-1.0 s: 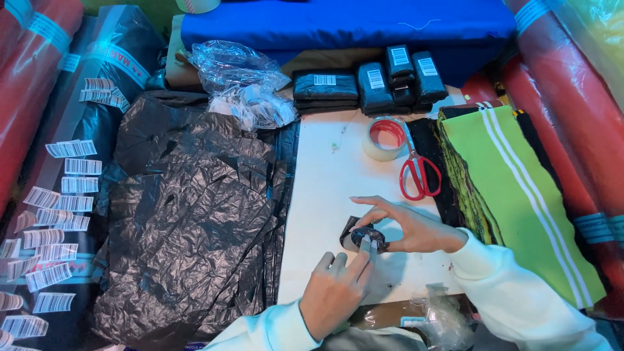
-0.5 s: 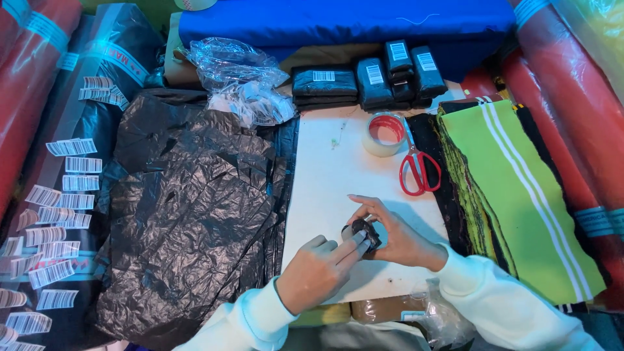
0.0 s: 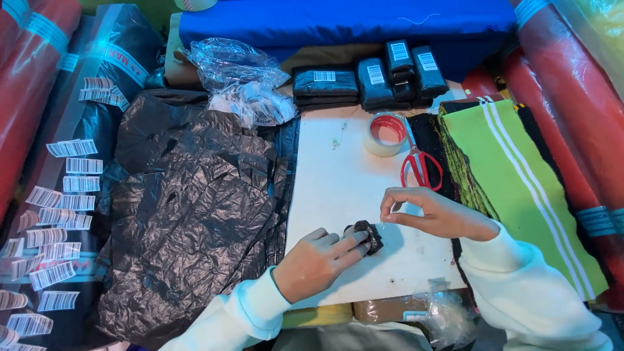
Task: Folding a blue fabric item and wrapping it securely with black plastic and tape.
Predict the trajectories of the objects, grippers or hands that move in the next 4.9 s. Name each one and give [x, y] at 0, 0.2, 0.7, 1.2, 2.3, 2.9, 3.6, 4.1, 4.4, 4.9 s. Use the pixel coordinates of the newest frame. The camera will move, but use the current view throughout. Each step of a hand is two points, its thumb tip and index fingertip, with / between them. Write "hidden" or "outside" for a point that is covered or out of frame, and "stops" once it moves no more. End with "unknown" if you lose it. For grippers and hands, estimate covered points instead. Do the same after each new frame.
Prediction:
left hand: [348, 253]/[360, 249] [352, 256]/[372, 244] stops
right hand: [387, 218]/[380, 222] [377, 229]/[379, 234] [377, 231]/[382, 236] [376, 233]/[381, 237] [374, 236]/[381, 231] [382, 227]/[380, 219] [375, 233]/[378, 236] [373, 240]/[371, 219] [382, 248]/[377, 221] [373, 269]/[378, 217]

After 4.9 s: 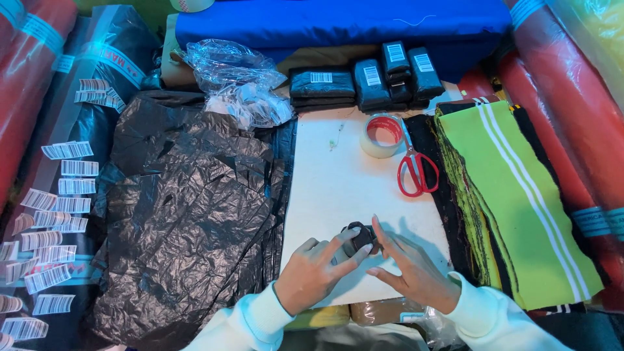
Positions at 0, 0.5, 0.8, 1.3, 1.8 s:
black plastic-wrapped bundle: [360, 241] [357, 241] [357, 239] [340, 237] [339, 209]
left hand: [340, 256]/[368, 247] [335, 258]/[369, 248] [336, 256]/[370, 247] [343, 236]/[322, 202] [349, 171]/[353, 176]
right hand: [369, 270]/[374, 219] [381, 276]/[363, 228] [367, 283]/[366, 218] [350, 290]/[344, 236] [376, 194]/[372, 186]

